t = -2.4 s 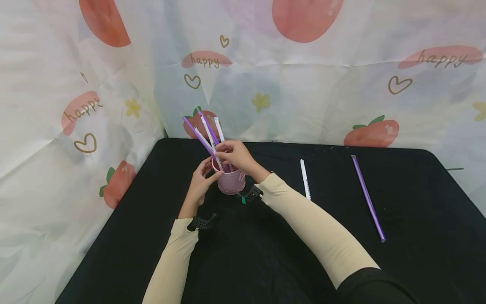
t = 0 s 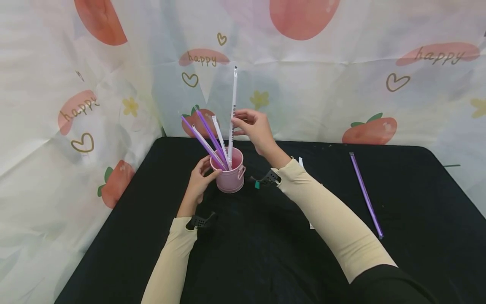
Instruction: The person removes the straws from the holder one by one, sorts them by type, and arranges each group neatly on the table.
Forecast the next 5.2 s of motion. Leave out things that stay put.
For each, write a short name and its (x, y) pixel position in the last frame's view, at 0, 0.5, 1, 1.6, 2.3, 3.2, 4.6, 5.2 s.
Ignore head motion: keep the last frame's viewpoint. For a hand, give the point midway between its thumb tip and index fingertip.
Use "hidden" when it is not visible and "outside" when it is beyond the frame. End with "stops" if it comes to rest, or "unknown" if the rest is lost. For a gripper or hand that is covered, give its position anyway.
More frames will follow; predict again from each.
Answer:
white paper-wrapped straw: (232, 118) (242, 117) (256, 125) (274, 132) (302, 137) (334, 145) (329, 168) (325, 175)
right hand: (241, 118) (249, 120) (262, 126) (281, 134) (307, 137) (340, 143) (335, 161) (331, 168)

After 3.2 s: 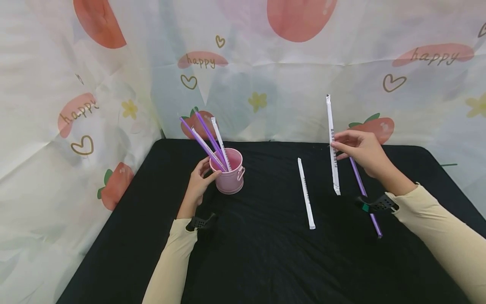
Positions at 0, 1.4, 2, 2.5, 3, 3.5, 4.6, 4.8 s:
white paper-wrapped straw: (333, 145) (327, 168) (324, 174) (323, 182) (321, 186) (320, 188) stops
right hand: (338, 143) (333, 161) (330, 168) (327, 174) (327, 178) (325, 181) (323, 184) (323, 185)

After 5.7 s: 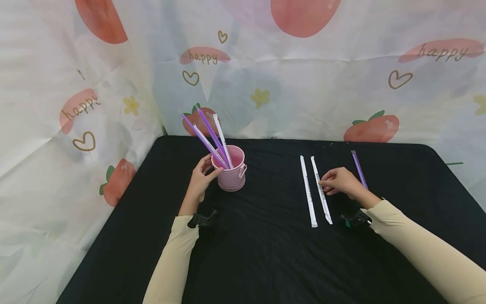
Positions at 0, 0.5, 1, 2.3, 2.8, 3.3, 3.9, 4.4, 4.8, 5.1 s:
right hand: (328, 183) (332, 176) (331, 160) (311, 140) (293, 134) (271, 132) (246, 136) (242, 138) stops

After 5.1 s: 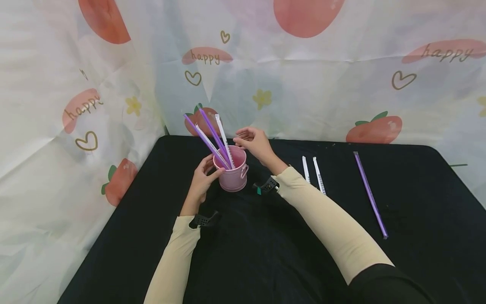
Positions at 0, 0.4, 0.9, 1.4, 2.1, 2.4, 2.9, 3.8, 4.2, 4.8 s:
right hand: (243, 137) (243, 136) (241, 135) (237, 136) (235, 135) (235, 137) (234, 139) (233, 142) (235, 139) (237, 133)

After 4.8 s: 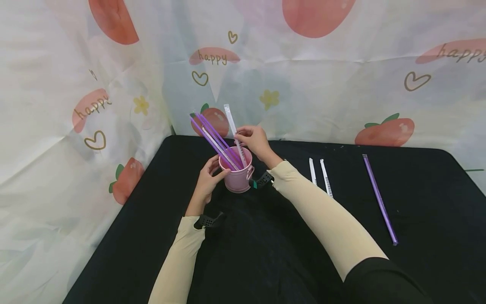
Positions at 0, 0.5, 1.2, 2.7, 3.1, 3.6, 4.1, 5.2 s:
white paper-wrapped straw: (237, 139) (237, 135) (240, 125) (269, 125) (283, 142) (295, 158) (300, 171) (301, 180)
right hand: (243, 134) (243, 129) (245, 118) (274, 116) (288, 133) (300, 148) (307, 160) (307, 168)

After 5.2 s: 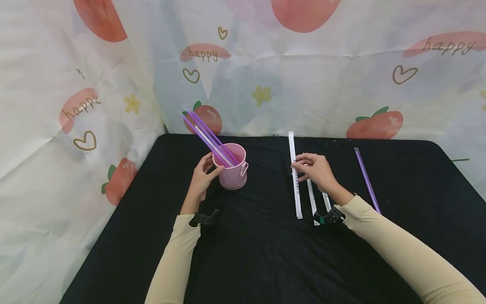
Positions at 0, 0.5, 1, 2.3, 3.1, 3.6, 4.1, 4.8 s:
white paper-wrapped straw: (295, 175) (295, 178) (296, 179) (295, 185) stops
right hand: (301, 163) (302, 166) (303, 166) (302, 172) (302, 175) (304, 174) (305, 167) (303, 160)

